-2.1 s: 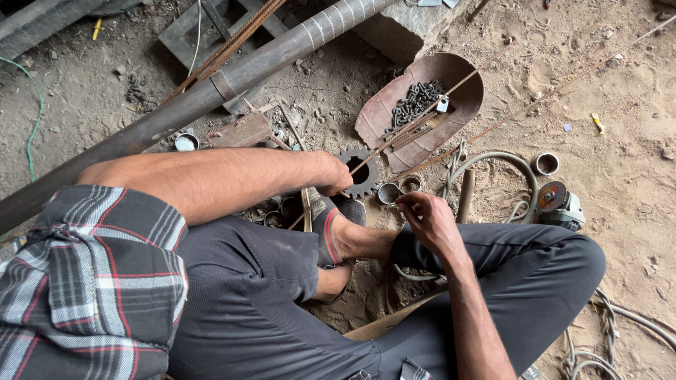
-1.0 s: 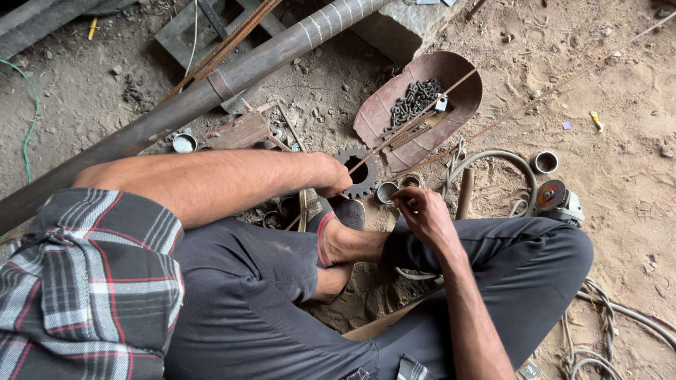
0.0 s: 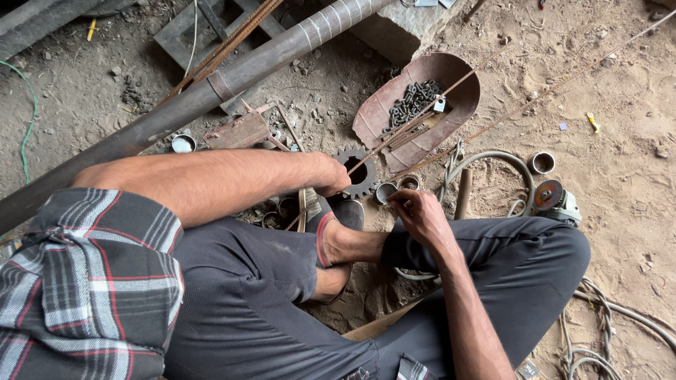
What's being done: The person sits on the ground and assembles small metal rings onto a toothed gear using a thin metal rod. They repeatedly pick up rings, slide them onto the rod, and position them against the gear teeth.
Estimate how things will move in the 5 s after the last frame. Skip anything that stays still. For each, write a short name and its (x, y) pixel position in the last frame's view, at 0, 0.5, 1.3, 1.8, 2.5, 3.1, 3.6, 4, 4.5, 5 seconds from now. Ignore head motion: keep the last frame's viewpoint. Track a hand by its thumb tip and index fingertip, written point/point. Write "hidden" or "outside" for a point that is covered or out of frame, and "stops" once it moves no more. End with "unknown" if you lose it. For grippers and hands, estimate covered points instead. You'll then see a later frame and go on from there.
left hand: (325, 192)/(327, 188) (324, 191)/(326, 189) (317, 199)/(327, 189) (326, 192)/(327, 187) (328, 192)/(328, 188) (325, 191)/(327, 188) (326, 192)/(328, 188) (326, 194)/(327, 189) (325, 193)/(328, 189) (339, 161)/(343, 162)
right hand: (393, 203)/(389, 200) (394, 203)/(389, 200) (393, 204)/(389, 200) (393, 205)/(390, 201) (394, 204)/(390, 200) (397, 205)/(398, 173) (399, 202)/(419, 159) (407, 196)/(438, 158) (401, 198)/(397, 182) (402, 200)/(398, 184)

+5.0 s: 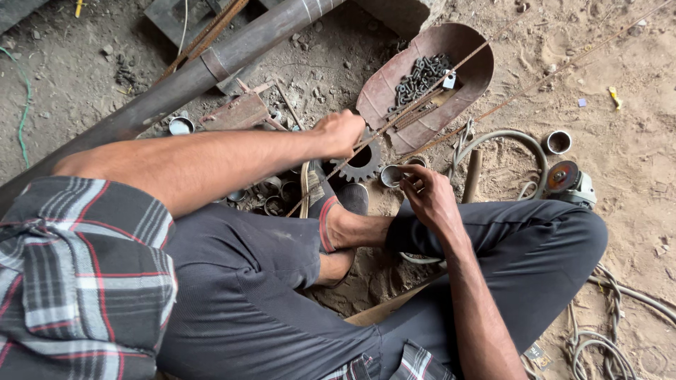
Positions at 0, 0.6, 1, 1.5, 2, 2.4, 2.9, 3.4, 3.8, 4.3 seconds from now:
left hand: (338, 142)/(343, 144) (347, 160)/(348, 153) (351, 155)/(351, 148) (354, 154)/(354, 147) (357, 153)/(355, 148) (356, 155)/(355, 147) (356, 154)/(354, 148) (357, 157)/(355, 153) (353, 157)/(355, 150) (346, 149)/(345, 145)

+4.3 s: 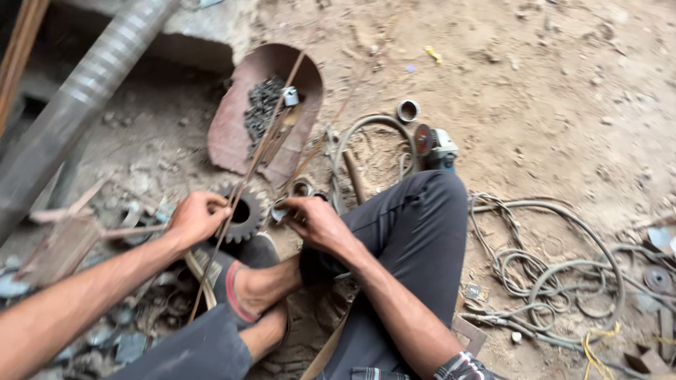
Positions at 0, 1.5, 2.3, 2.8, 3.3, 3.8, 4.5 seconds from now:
long thin rusty metal rod: (251, 172) (252, 172) (251, 170) (238, 184) (234, 190) (236, 186) (239, 186)
left hand: (228, 210)/(226, 205) (237, 208)/(235, 199) (238, 207)/(234, 201) (250, 211)/(238, 206) (250, 212)/(240, 208) (247, 220)/(238, 216) (244, 226)/(237, 222)
right hand: (289, 220)/(279, 206) (279, 220)/(271, 209) (278, 219)/(274, 212) (234, 183)/(235, 180) (223, 181)/(224, 181) (225, 180)/(227, 178) (230, 181)/(229, 179)

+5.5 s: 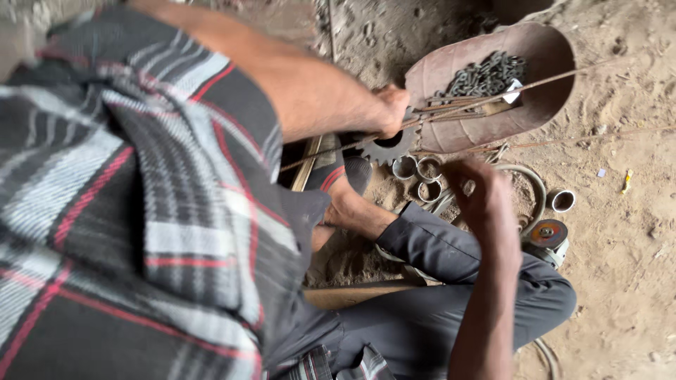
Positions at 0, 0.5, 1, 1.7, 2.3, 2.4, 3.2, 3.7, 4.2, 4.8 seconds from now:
long thin rusty metal rod: (420, 120) (404, 122) (429, 135) (432, 126) (434, 126) (434, 127) (428, 126) stops
left hand: (343, 157)/(342, 150) (365, 136)/(368, 128) (392, 143)/(394, 135) (396, 134)/(402, 120) (399, 136)/(402, 126) stops
right hand: (448, 177)/(444, 169) (424, 186)/(425, 179) (433, 197)/(436, 189) (425, 195)/(424, 188) (423, 194)/(424, 187) (424, 195)/(425, 188) (419, 195)/(420, 189) stops

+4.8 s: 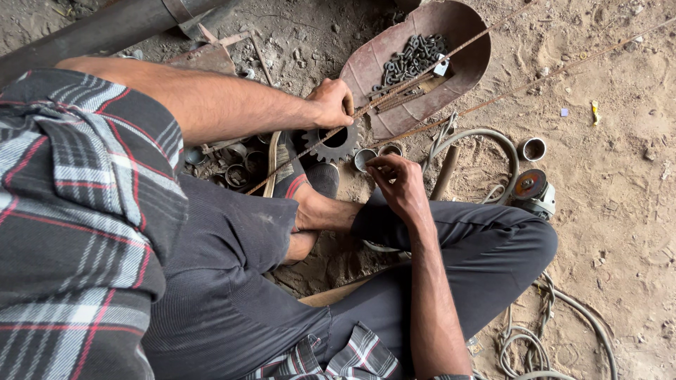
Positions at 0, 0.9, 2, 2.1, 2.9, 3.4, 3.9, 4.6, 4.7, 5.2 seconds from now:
long thin rusty metal rod: (371, 107) (370, 105) (353, 116) (355, 115) (360, 114) (358, 114) (353, 115) stops
small white chalk piece: hidden hidden (355, 130) (353, 129) (353, 129) (346, 131) (332, 134) stops
right hand: (367, 169)/(368, 163) (366, 166)/(367, 161) (357, 135)/(360, 129) (356, 136)/(359, 129) (355, 134)/(359, 128) (348, 137)/(352, 132) (334, 140)/(340, 138) stops

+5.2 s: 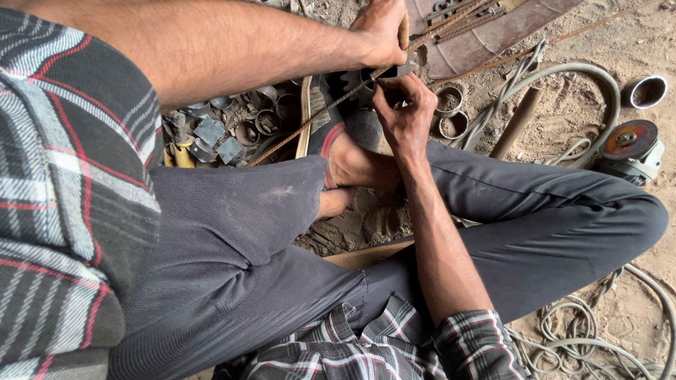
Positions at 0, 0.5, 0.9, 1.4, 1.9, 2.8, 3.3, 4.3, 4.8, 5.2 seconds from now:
long thin rusty metal rod: (402, 54) (403, 54) (404, 54) (404, 52) (405, 52) (414, 67) (398, 56) (383, 79) stops
small white chalk piece: (374, 78) (372, 85) (375, 78) (374, 78) (376, 79) (389, 82) hidden hidden hidden hidden
left hand: (397, 54)/(396, 49) (399, 52)/(399, 45) (399, 54)/(399, 46) (400, 54)/(399, 45) (399, 54)/(399, 43) (350, 77)/(343, 60) (357, 88)/(348, 85) (368, 97)/(356, 93) stops
right hand: (377, 87)/(384, 84) (378, 90)/(383, 85) (379, 87)/(383, 83) (378, 87)/(383, 82) (379, 87)/(384, 82) (394, 88)/(397, 81) (405, 79)/(406, 69) (379, 67)/(379, 65) stops

